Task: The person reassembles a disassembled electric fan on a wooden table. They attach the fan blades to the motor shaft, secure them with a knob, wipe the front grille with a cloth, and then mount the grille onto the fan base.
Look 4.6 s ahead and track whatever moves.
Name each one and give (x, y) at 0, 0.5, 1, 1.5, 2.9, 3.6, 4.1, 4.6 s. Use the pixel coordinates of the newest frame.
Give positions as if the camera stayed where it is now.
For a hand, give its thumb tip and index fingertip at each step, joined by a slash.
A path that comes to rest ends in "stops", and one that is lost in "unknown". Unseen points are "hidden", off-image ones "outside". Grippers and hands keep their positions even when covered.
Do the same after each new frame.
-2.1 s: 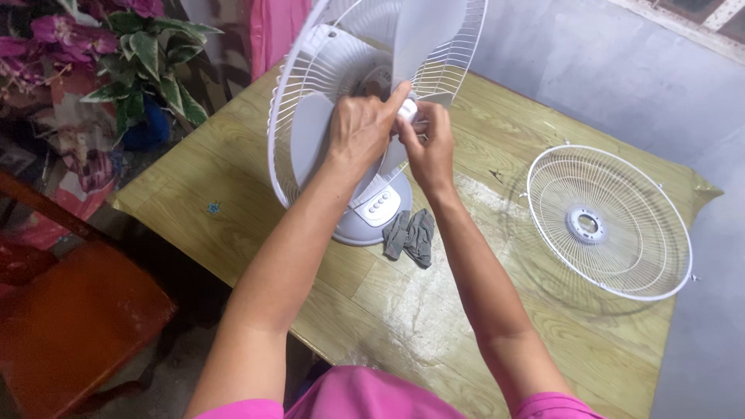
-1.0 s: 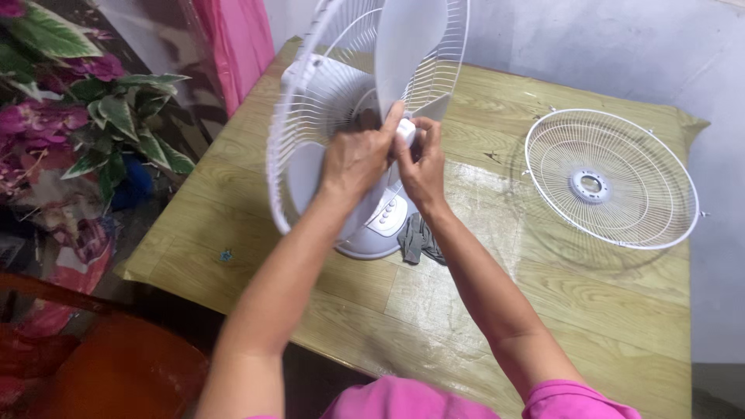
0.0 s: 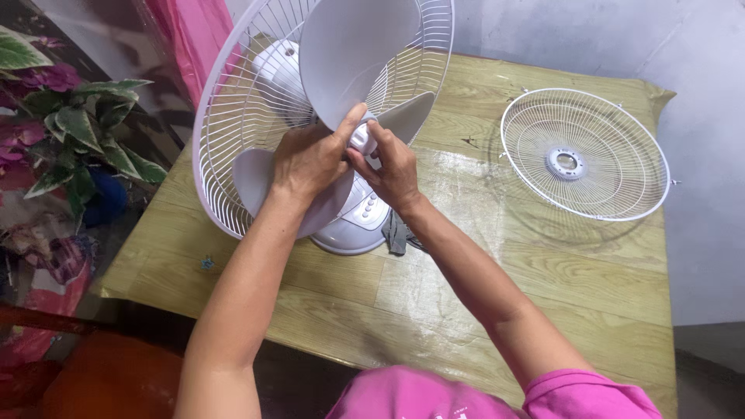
white fan blade knob: (363, 139) (360, 136) (360, 121) (371, 123) (356, 116) stops
gray three-blade fan propeller: (349, 133) (348, 130) (351, 116) (358, 118) (345, 112) stops
white wire front fan grille: (577, 157) (577, 157) (577, 157) (577, 157) (577, 157) (585, 152) (577, 125) (553, 118)
gray cloth: (398, 234) (398, 234) (398, 234) (398, 234) (398, 234) (398, 234) (398, 234) (427, 233)
left hand: (352, 155)/(361, 103) (349, 154)/(360, 103) (357, 156)/(353, 141) (350, 147)/(358, 90) (480, 218)/(485, 199) (515, 205)/(527, 166) (556, 107)/(546, 63) (519, 111)/(506, 64)
right hand: (348, 152)/(370, 121) (351, 153)/(368, 116) (351, 140)/(367, 116) (359, 136)/(378, 105) (487, 215)/(489, 196) (561, 185)/(554, 185) (503, 182)/(500, 172) (442, 221)/(440, 217)

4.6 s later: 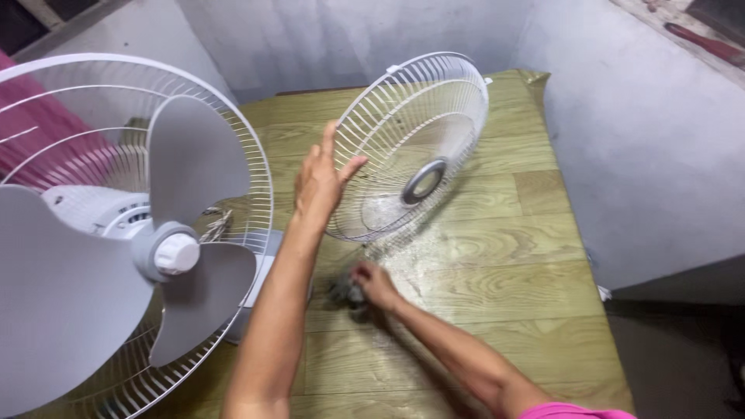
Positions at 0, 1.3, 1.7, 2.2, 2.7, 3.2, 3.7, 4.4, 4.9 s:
white wire front fan grille: (410, 154) (415, 165) (402, 178) (404, 181) (413, 196) (408, 181) (408, 183) (423, 179) (426, 178)
gray cloth: (348, 291) (396, 158) (457, 183) (458, 182) (417, 136) (447, 204) (403, 147) (430, 119) (442, 97)
left hand: (367, 164)/(336, 122) (347, 132)/(346, 147) (373, 161)/(330, 154) (372, 169)/(330, 145) (381, 179)/(352, 139) (364, 178)/(330, 141) (386, 153)/(346, 104) (420, 161)/(382, 103) (422, 164)/(379, 108)
right hand: (354, 278)/(351, 274) (397, 177)/(407, 153) (436, 192)/(457, 181) (451, 187)/(461, 176) (424, 102)/(422, 106) (432, 219)/(442, 195) (407, 160)/(411, 135) (433, 141)/(433, 128) (443, 122)/(436, 117)

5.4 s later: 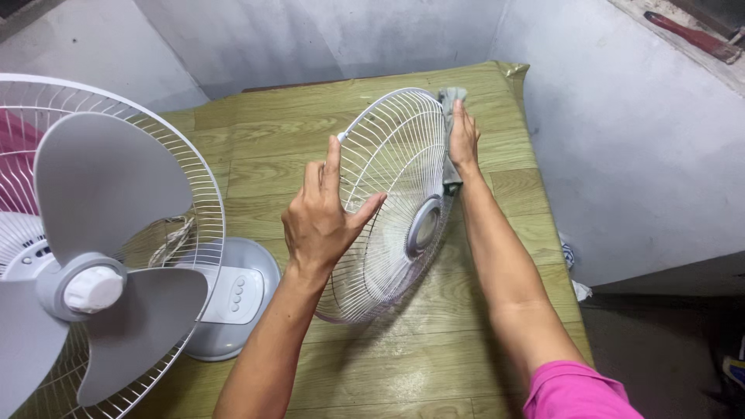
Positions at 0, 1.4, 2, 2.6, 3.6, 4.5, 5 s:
white wire front fan grille: (393, 209) (351, 237) (361, 241) (357, 234) (347, 230) (389, 240) (384, 237)
gray cloth: (451, 128) (371, 232) (360, 210) (377, 234) (427, 245) (444, 266) (461, 208)
left hand: (386, 199)/(331, 137) (285, 204)/(268, 192) (291, 211)/(282, 186) (281, 211)/(273, 198) (321, 309)/(335, 272) (349, 281)/(323, 279) (397, 244)/(377, 223)
right hand: (460, 99)/(449, 101) (373, 233)/(368, 223) (361, 240)/(360, 230) (367, 263)/(367, 241) (422, 246)/(427, 233) (433, 287)/(442, 283) (444, 210)/(465, 204)

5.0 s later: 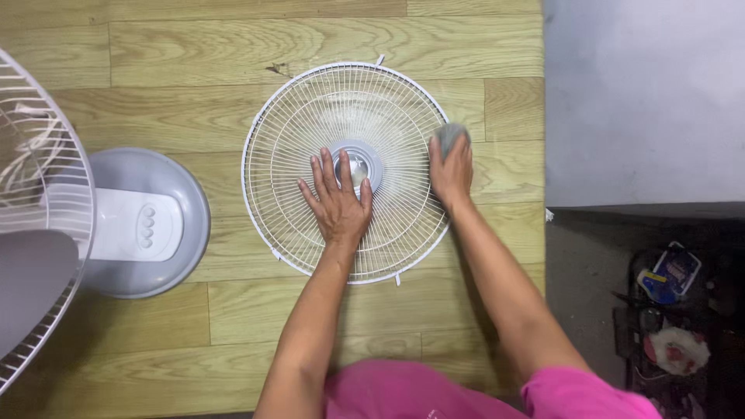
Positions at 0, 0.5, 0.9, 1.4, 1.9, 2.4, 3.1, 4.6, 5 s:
gray cloth: (451, 137) (274, 118) (406, 106) (414, 198) (417, 151) (368, 127) (424, 180) (432, 212) (395, 106)
left hand: (366, 182)/(341, 152) (364, 183)/(336, 156) (360, 177)/(336, 148) (359, 172)/(334, 142) (363, 174)/(339, 143) (358, 175)/(335, 145) (350, 188)/(329, 154) (346, 178)/(344, 148) (371, 199)/(344, 151)
right hand: (428, 139)/(455, 131) (280, 126)/(280, 116) (400, 94)/(406, 90) (397, 218)/(406, 206) (405, 167)/(414, 152) (358, 152)/(358, 135) (417, 202)/(424, 191) (422, 226)/(432, 205) (390, 82)/(400, 71)

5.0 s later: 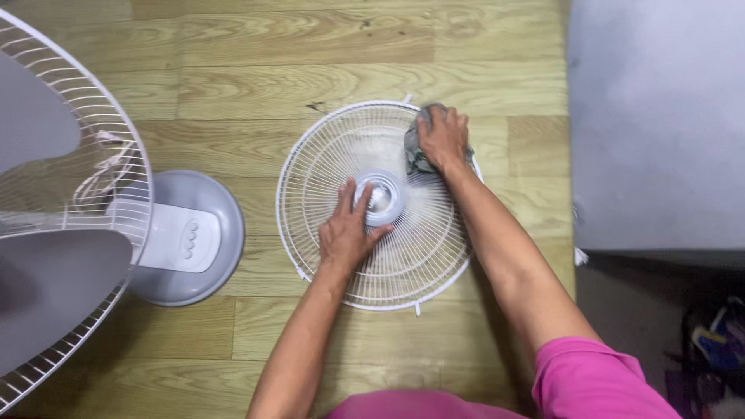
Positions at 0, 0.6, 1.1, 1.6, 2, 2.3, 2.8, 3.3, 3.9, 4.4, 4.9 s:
white wire front fan grille: (376, 204) (386, 200) (377, 197) (387, 223) (426, 243) (497, 281) (437, 229) (424, 237) (461, 265) (458, 255) (416, 251)
gray cloth: (421, 142) (324, 133) (457, 205) (482, 239) (505, 199) (415, 190) (444, 189) (461, 215) (444, 216) (479, 217) (550, 158)
left hand: (393, 230)/(370, 183) (393, 226)/(369, 186) (387, 224)/(385, 193) (410, 325)/(415, 289) (311, 207)/(306, 176) (363, 245)/(367, 221) (269, 249)/(260, 206) (243, 277)/(232, 230) (292, 292)/(287, 246) (292, 287)/(287, 249) (244, 287)/(249, 257)
right hand: (417, 120)/(427, 111) (327, 138)/(322, 136) (473, 201)/(472, 187) (515, 223)/(489, 214) (523, 213)/(528, 163) (397, 218)/(403, 168) (432, 241)/(442, 193) (476, 232)/(467, 203) (456, 235)/(445, 199) (456, 239)/(440, 209) (512, 179)/(552, 141)

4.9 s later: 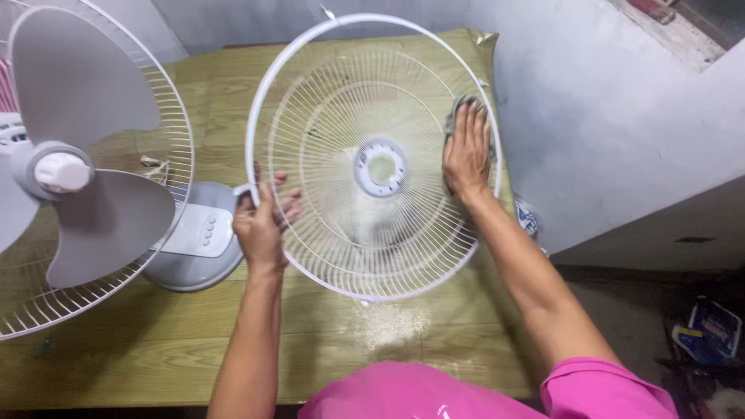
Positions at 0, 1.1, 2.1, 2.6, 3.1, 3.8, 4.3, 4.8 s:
white wire front fan grille: (377, 162) (397, 186) (364, 193) (359, 213) (384, 211) (373, 209) (371, 198) (367, 200)
gray cloth: (466, 119) (442, 103) (463, 82) (436, 137) (384, 136) (451, 121) (449, 99) (454, 133)
left hand: (264, 183)/(267, 169) (283, 192)/(281, 172) (272, 207)/(273, 191) (271, 234)/(262, 217) (334, 190)/(330, 161) (309, 208)/(321, 173) (303, 210)/(305, 182) (290, 231)/(283, 205)
right hand: (446, 139)/(463, 106) (412, 106)/(419, 79) (485, 71)/(482, 62) (467, 107)/(451, 121) (403, 91)/(417, 124) (427, 125)/(455, 104) (431, 118)/(463, 84) (473, 107)/(465, 104)

